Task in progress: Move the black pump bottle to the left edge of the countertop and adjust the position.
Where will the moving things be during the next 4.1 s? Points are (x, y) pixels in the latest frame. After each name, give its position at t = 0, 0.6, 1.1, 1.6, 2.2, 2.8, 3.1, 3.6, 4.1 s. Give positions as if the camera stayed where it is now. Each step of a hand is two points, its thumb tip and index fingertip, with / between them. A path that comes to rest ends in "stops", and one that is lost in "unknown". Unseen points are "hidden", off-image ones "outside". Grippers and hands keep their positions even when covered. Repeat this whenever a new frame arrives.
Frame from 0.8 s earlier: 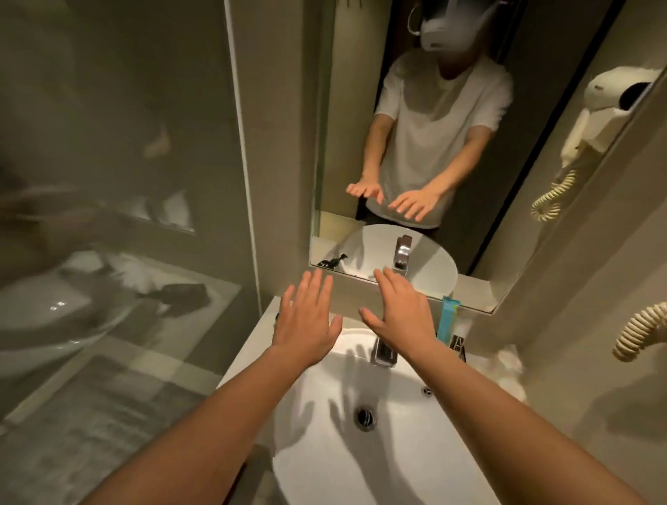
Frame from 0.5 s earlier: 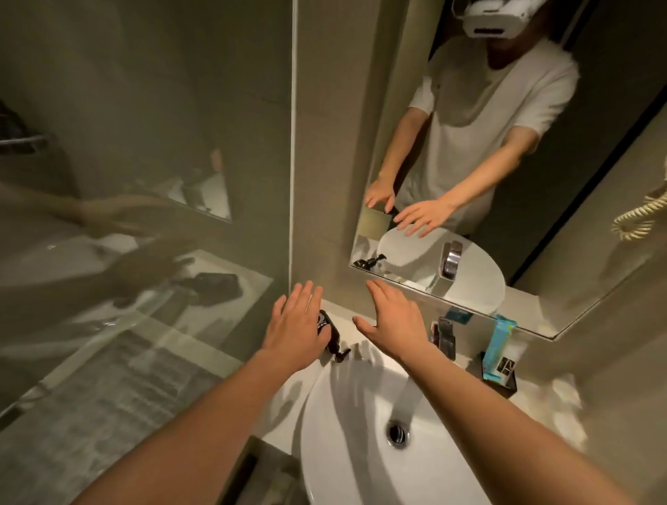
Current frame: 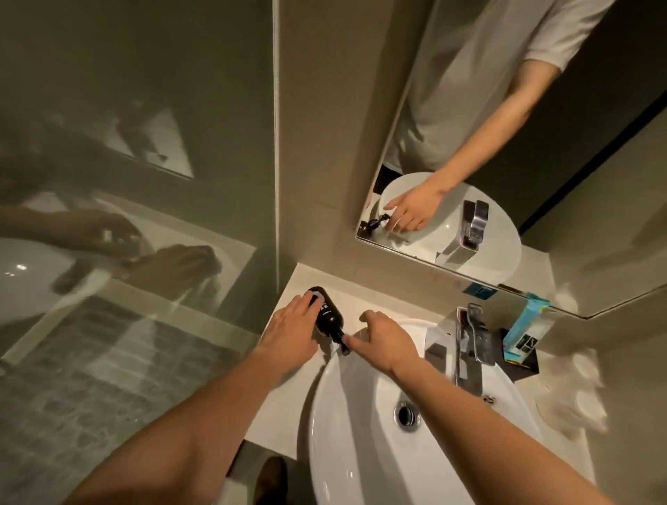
black pump bottle: (326, 314) (326, 314) (326, 309) (353, 287) (367, 288) stops
left hand: (313, 341)/(321, 295) (319, 333)/(331, 296) (328, 325)/(330, 294) (354, 308)/(365, 284) (364, 307)/(371, 277) (374, 305)/(373, 279) (375, 306)/(375, 280) (367, 308)/(371, 282) (365, 305)/(368, 276)
right hand: (346, 337)/(362, 324) (344, 349)/(350, 345) (341, 299)/(345, 292) (360, 289)/(362, 264) (373, 273)/(377, 266) (382, 276)/(387, 268) (386, 279)/(386, 273) (375, 286)/(382, 273) (376, 289)/(386, 271)

